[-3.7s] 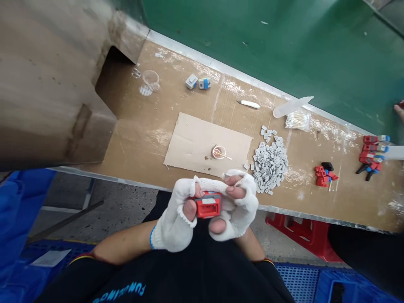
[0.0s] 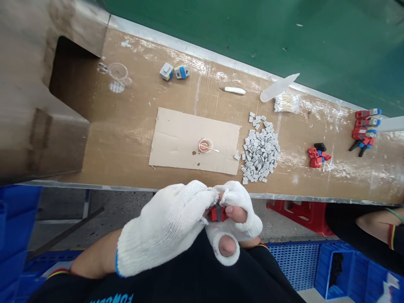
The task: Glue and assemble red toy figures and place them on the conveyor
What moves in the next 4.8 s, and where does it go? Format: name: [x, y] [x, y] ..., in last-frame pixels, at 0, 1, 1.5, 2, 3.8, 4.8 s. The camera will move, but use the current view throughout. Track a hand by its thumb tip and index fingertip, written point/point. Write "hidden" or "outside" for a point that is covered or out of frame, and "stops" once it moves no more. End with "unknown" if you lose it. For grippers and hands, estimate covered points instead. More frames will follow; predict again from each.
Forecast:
red and gray toy body: [218, 213] [220, 218] [221, 220] [224, 217] [220, 206] [176, 112]
cotton swab: [211, 149] [211, 149] [211, 149] [211, 149] [211, 149] [205, 143]
left hand: [194, 200]/[206, 212] [196, 209]/[201, 222] [196, 210]/[201, 222] [204, 204]/[210, 219] [201, 200]/[207, 205] [186, 122]/[178, 106]

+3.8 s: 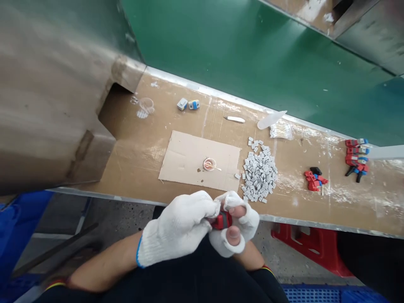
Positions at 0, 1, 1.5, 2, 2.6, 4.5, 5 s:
red and gray toy body: [222, 221] [187, 135] [187, 142] [185, 153] [198, 194] stops
cotton swab: [215, 167] [210, 162] [206, 162] [214, 164] stops
left hand: [204, 215]/[209, 218] [195, 144]/[189, 130] [192, 148]/[190, 141] [193, 161]/[185, 148] [200, 194]/[202, 200] [198, 211]/[206, 195] [200, 205]/[208, 186]

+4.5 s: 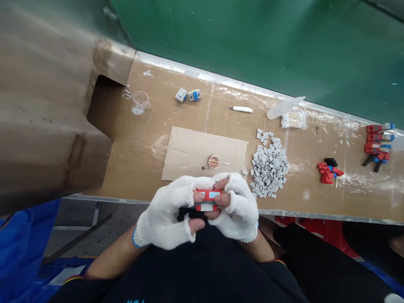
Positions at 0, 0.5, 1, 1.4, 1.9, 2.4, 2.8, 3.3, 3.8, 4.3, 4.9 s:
red and gray toy body: [207, 200] [208, 201] [205, 201] [204, 207] [204, 212] [201, 208] [178, 173] [186, 148] [195, 137] [191, 142] [208, 165]
cotton swab: [222, 162] [222, 162] [222, 162] [222, 162] [222, 162] [222, 162] [222, 162] [217, 159] [213, 164] [216, 162] [226, 165]
left hand: [208, 223]/[216, 205] [210, 211]/[218, 194] [208, 213]/[203, 193] [202, 213]/[198, 209] [206, 215]/[201, 213] [202, 210]/[204, 211] [190, 181]/[175, 173] [192, 157]/[185, 146] [195, 150]/[192, 135] [195, 152]/[193, 138] [209, 173]/[212, 161]
right hand: [198, 205]/[204, 197] [206, 206]/[211, 206] [193, 214]/[207, 205] [190, 226]/[209, 213] [192, 232]/[208, 217] [191, 214]/[201, 213] [225, 180]/[235, 166] [225, 155]/[220, 168] [214, 165]/[214, 171] [217, 164]/[221, 169] [228, 164]/[240, 172]

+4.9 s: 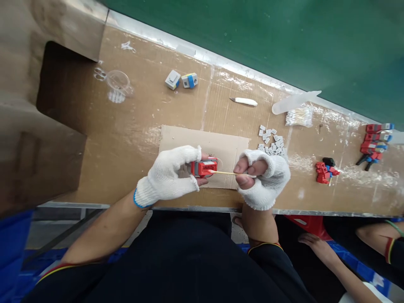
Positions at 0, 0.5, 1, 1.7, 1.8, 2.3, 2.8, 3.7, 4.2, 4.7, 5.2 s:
left hand: [206, 177]/[210, 164] [206, 179]/[210, 163] [207, 181]/[211, 166] [206, 179]/[204, 163] [206, 177]/[203, 162] [206, 175]/[200, 167] [207, 178]/[204, 167] [207, 181]/[207, 167] [209, 181]/[207, 170] [207, 182]/[207, 166] [209, 185]/[206, 171]
right hand: [231, 174]/[243, 181] [215, 174]/[238, 187] [221, 168]/[236, 183] [223, 166]/[236, 183] [222, 166]/[236, 184] [217, 174]/[240, 190] [216, 173]/[239, 188] [220, 172]/[241, 188] [217, 172]/[238, 185] [217, 171]/[237, 186] [220, 170]/[239, 187]

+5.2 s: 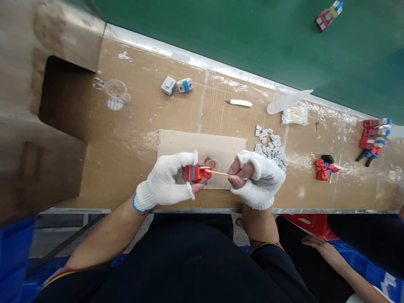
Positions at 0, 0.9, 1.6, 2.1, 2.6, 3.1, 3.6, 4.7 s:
red and gray toy body: [198, 174] [199, 175] [197, 176] [199, 175] [198, 175] [197, 174] [195, 172] [155, 137]
cotton swab: [222, 173] [222, 175] [225, 175] [220, 183] [218, 183] [223, 181] [236, 178] [217, 175]
left hand: [206, 186]/[203, 172] [206, 187]/[203, 175] [204, 187]/[203, 172] [206, 186]/[204, 173] [206, 187]/[205, 174] [205, 187]/[205, 172] [202, 184]/[197, 170] [161, 143]/[148, 130]
right hand: [216, 171]/[236, 187] [216, 172]/[235, 189] [220, 176]/[241, 189] [213, 183]/[235, 196] [210, 184]/[234, 196] [216, 183]/[238, 194] [240, 180]/[253, 190] [275, 141]/[273, 142]

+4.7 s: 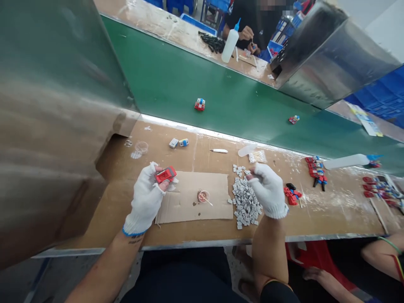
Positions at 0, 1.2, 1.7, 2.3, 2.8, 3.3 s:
red and gray toy body: [166, 175] [188, 213] [191, 234] [185, 225] [187, 229] [191, 232]
gray, blue and yellow toy part: [183, 143] hidden [195, 260] [212, 251] [211, 256] [202, 253]
left hand: [172, 178]/[160, 171] [187, 239]/[184, 209] [197, 276]/[189, 234] [192, 261]/[183, 223] [195, 270]/[186, 228] [198, 277]/[192, 226]

